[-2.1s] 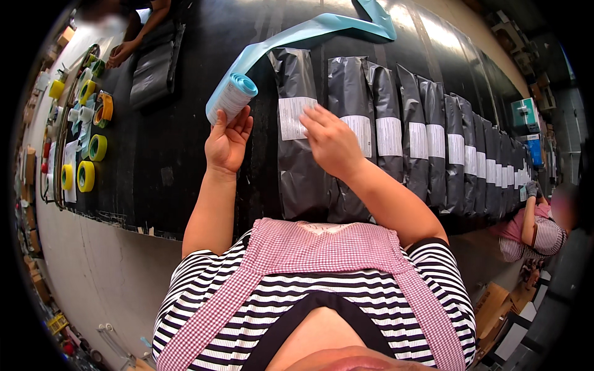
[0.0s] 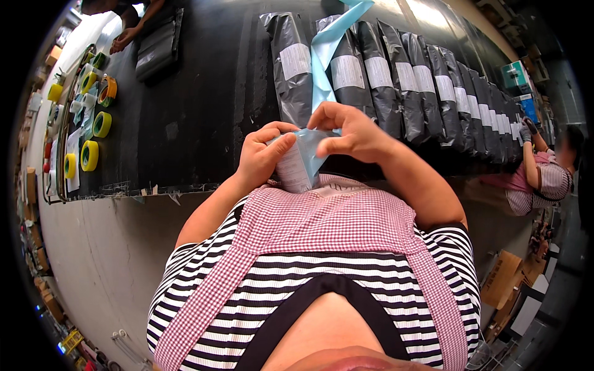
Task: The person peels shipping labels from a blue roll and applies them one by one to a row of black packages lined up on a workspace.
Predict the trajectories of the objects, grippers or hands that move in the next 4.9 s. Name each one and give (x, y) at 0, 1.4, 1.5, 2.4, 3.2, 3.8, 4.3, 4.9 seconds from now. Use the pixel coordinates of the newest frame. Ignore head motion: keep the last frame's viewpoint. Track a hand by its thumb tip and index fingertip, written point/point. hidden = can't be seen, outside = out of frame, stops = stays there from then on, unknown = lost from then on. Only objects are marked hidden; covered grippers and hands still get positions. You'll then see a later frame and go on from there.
blue roll of white shipping labels: (295, 162) (237, 80) (248, 79) (242, 82) stops
long blue label backing strip: (322, 60) (370, 131) (368, 129) (434, 198) (450, 198) (478, 228) (430, 208) hidden
left hand: (290, 138)/(287, 154) (242, 69)/(220, 66) (255, 59)/(240, 51) (434, 195)/(441, 194) (413, 105)/(410, 98) (456, 153)/(456, 145) (424, 215)/(436, 210) (427, 174)/(426, 160)
right hand: (315, 156)/(315, 134) (383, 297)/(383, 295) (383, 297)/(383, 295) (455, 235)/(432, 216) (448, 265)/(448, 258) (434, 253)/(438, 244) (420, 227)/(419, 224) (452, 159)/(452, 155)

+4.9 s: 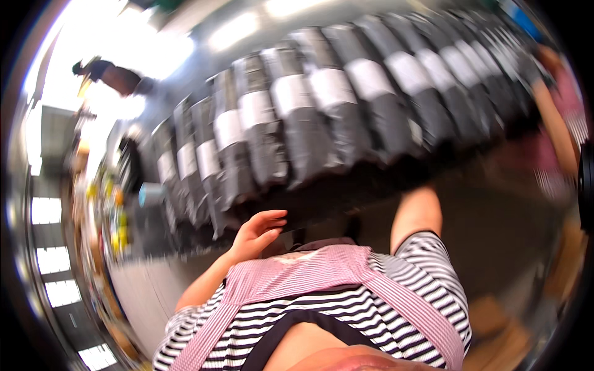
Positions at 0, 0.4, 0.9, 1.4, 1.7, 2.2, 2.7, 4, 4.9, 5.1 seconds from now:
blue roll of white shipping labels: (151, 195) (151, 195) (157, 188) (276, 183) (421, 307) (495, 318) (532, 313) hidden hidden hidden
left hand: (277, 232)/(281, 213) (195, 211)/(194, 207) (155, 193)/(150, 193) (258, 192)/(258, 185) (416, 308)/(414, 299) (488, 324)/(498, 313) (533, 314)/(536, 305) unknown
right hand: (433, 151)/(433, 145) (446, 175)/(446, 171) (416, 235)/(413, 235) (394, 282)/(393, 275) (432, 321)/(422, 306) (495, 323)/(495, 315) (525, 321)/(528, 312) unknown

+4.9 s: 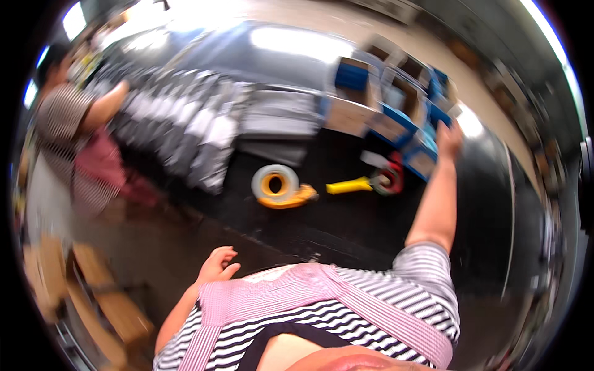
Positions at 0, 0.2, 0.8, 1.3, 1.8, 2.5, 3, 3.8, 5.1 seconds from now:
left hand: (237, 267)/(234, 254) (226, 276)/(222, 264) (139, 304)/(137, 298) (98, 296)/(98, 295) (72, 254)/(72, 253) (67, 211)/(68, 211) (61, 172)/(63, 172) (60, 163)/(61, 164) (54, 146)/(55, 148)
right hand: (442, 123)/(453, 119) (402, 172)/(406, 166) (163, 259)/(160, 256) (90, 259)/(90, 258) (80, 233)/(81, 232) (78, 173)/(80, 170) (89, 156)/(92, 156) (65, 126)/(66, 125) (60, 121)/(62, 121)

